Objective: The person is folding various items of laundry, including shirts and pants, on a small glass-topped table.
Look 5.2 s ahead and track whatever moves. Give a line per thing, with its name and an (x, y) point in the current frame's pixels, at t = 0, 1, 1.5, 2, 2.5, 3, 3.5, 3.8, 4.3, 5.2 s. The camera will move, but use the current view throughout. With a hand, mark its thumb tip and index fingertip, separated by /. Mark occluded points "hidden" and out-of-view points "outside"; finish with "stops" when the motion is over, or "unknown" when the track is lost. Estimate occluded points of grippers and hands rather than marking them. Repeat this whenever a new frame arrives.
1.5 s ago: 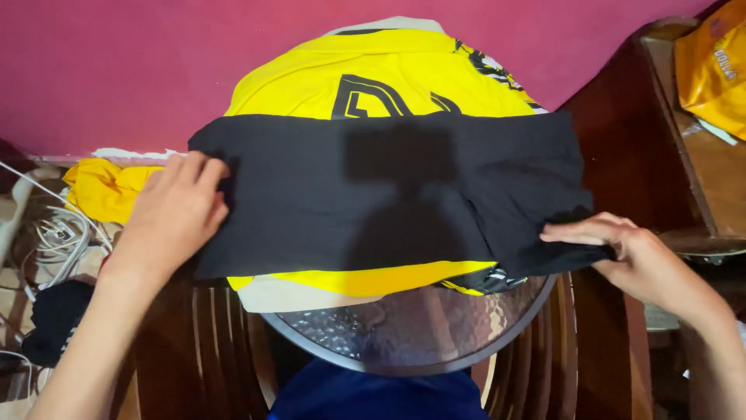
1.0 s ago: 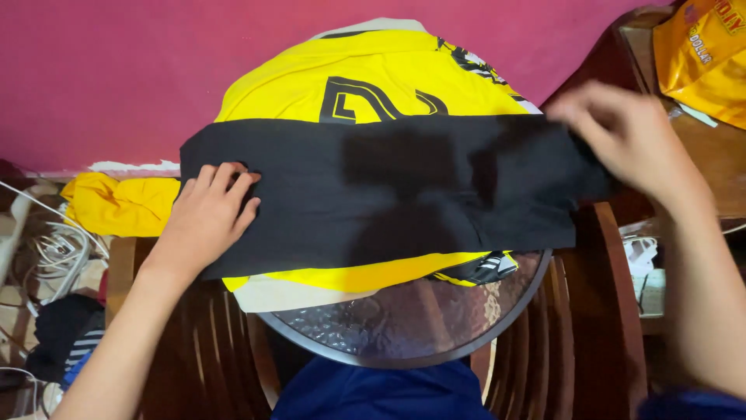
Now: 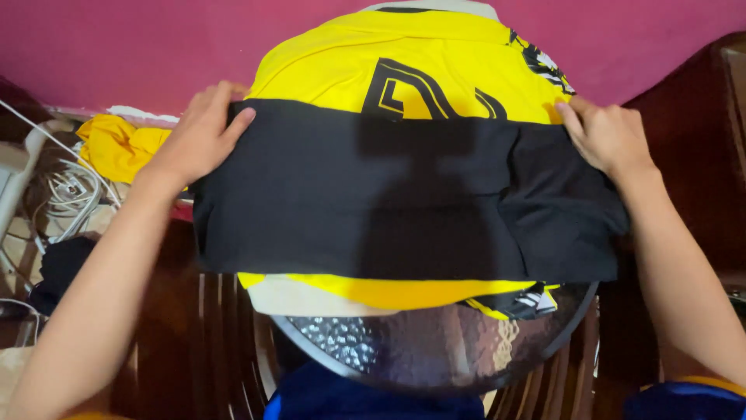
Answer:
black T-shirt with red and white print: (408, 196) (393, 196) (399, 197) (399, 208) (468, 208) (465, 216) (460, 224) stops
left hand: (252, 111)/(247, 98) (218, 142)/(239, 147) (213, 165)/(229, 173) (209, 137)/(185, 113) (348, 280)/(338, 234) (332, 267)/(352, 256) (352, 276)/(355, 260) (339, 272)/(350, 267) (365, 278)/(361, 269) (327, 268)/(356, 256)
right hand: (561, 108)/(569, 116) (571, 123)/(570, 116) (523, 183)/(548, 146) (520, 202)/(536, 154) (364, 177)/(384, 130) (380, 193)/(398, 130) (379, 264)/(391, 238) (356, 283)/(373, 276) (355, 281)/(370, 270) (382, 273)/(386, 272)

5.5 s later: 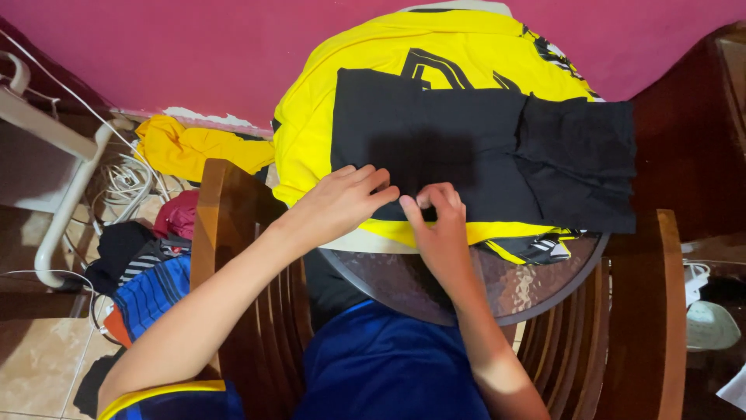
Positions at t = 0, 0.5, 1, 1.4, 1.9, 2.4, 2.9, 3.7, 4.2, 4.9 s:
black T-shirt with red and white print: (484, 156) (488, 156) (522, 156) (539, 161) (513, 182) (515, 182) (555, 164) (659, 128) hidden hidden
yellow number 20 jersey: (425, 64) (425, 64) (425, 64) (425, 64) (425, 64) (425, 64) (425, 64) (425, 64) (425, 64) (455, 133)
left hand: (370, 202)/(396, 193) (338, 214)/(343, 167) (402, 200)/(420, 185) (412, 203)/(416, 199) (399, 162)/(408, 145) (395, 177)/(422, 177) (414, 193)/(433, 175) (544, 69)/(559, 62) unknown
right hand: (407, 199)/(414, 211) (390, 220)/(395, 190) (379, 227)/(408, 185) (477, 211)/(463, 201) (424, 239)/(435, 233) (417, 269)/(446, 190) (577, 203)/(566, 189) (674, 249)/(717, 247) (561, 219)/(589, 211) (629, 218)/(627, 223)

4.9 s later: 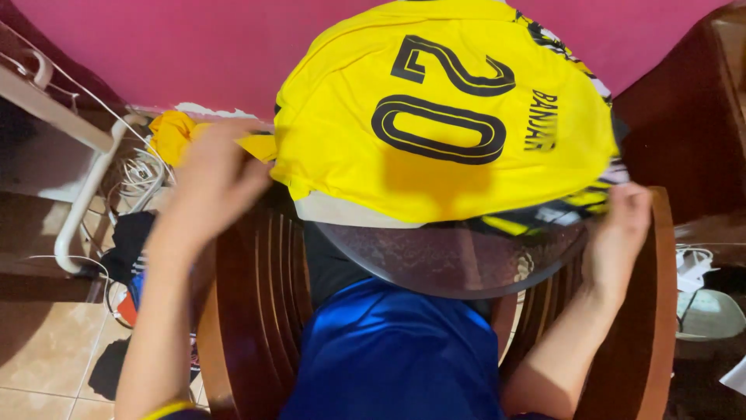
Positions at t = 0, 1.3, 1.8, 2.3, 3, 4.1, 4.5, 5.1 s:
yellow number 20 jersey: (449, 117) (465, 53) (501, 5) (471, 126) (482, 133) (467, 121) (461, 117) (452, 113)
left hand: (263, 173)/(257, 133) (245, 18)/(263, 1) (247, 73)/(266, 62) (262, 221)/(279, 202) (251, 245)/(259, 222) (315, 122)/(318, 110) (497, 148)/(517, 145) (500, 116)/(504, 108)

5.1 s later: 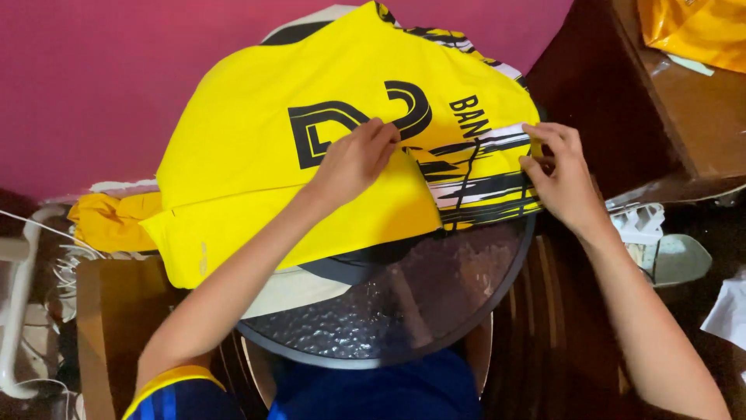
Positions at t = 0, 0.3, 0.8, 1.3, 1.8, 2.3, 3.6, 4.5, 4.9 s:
yellow number 20 jersey: (350, 152) (347, 151) (359, 167) (342, 151) (345, 177) (354, 183) stops
left hand: (393, 149)/(396, 139) (232, 95)/(225, 94) (199, 80)/(211, 78) (167, 57)/(169, 53) (153, 203)/(149, 186) (165, 240)/(170, 221) (309, 234)/(320, 196) (168, 214)/(163, 219) (165, 213)/(158, 213)
right hand: (522, 162)/(523, 129) (519, 110)/(520, 89) (433, 26)/(449, 52) outside (527, 87)/(528, 63) (527, 128)/(521, 112) (530, 143)/(524, 125) (458, 182)/(449, 185) (460, 184)/(420, 164)

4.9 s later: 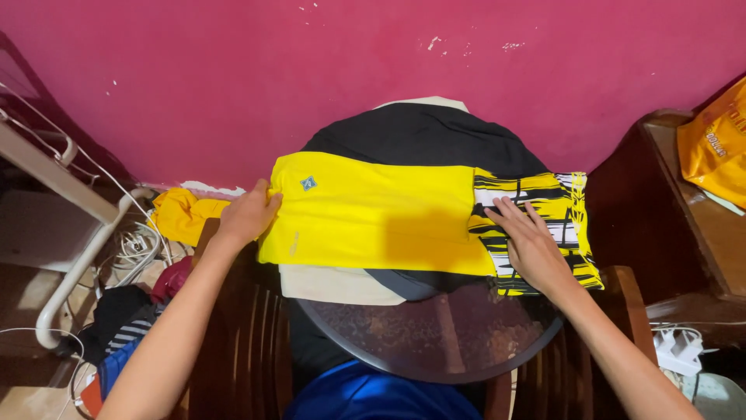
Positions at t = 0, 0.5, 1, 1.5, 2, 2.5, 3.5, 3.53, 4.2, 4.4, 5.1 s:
yellow number 20 jersey: (425, 222) (425, 219) (417, 223) (419, 223) (446, 221) (450, 219) (447, 220) (448, 222) (416, 235) (425, 241) (423, 238)
left hand: (284, 196)/(273, 197) (297, 194)/(283, 202) (279, 199)/(269, 184) (318, 189)/(329, 159) (339, 259)/(346, 237) (317, 268)/(328, 234) (337, 230)/(330, 243) (341, 225)/(338, 239) (366, 242)/(370, 245) (367, 245)/(362, 244) (348, 187)/(354, 192)
right hand: (514, 237)/(485, 213) (503, 239)/(479, 217) (494, 240)/(475, 224) (474, 207)/(457, 191) (377, 198)/(372, 173) (374, 173)/(379, 161) (365, 269)/(381, 231) (370, 265)/(381, 232) (380, 283)/(373, 270) (394, 285)/(382, 266) (387, 281)/(376, 264)

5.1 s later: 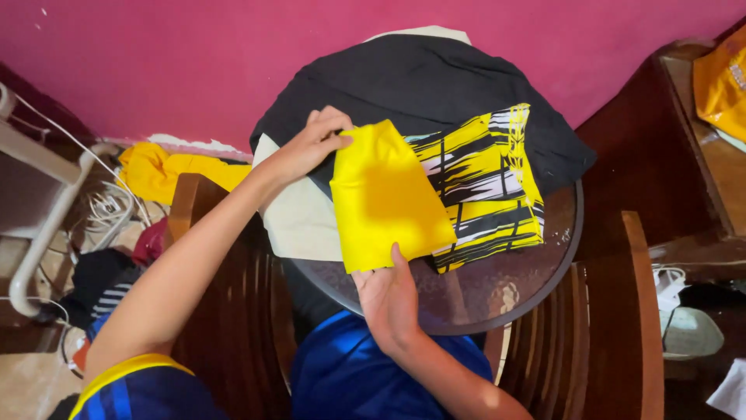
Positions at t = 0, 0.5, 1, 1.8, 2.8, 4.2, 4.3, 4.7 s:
yellow number 20 jersey: (434, 192) (422, 191) (418, 189) (425, 193) (481, 181) (387, 88) (263, 66) (79, 274)
left hand: (347, 137)/(354, 142) (335, 134)/(336, 126) (351, 135)/(360, 130) (351, 148)/(349, 131) (450, 126)/(447, 115) (334, 34)/(352, 14) (195, 32)/(217, 17) (59, 290)/(48, 286)
right hand: (397, 241)/(381, 222) (388, 270)/(370, 248) (405, 206)/(401, 175) (405, 230)/(409, 192) (437, 230)/(471, 179) (584, 211)/(582, 221) (573, 212)/(570, 218) (530, 213)/(534, 212)

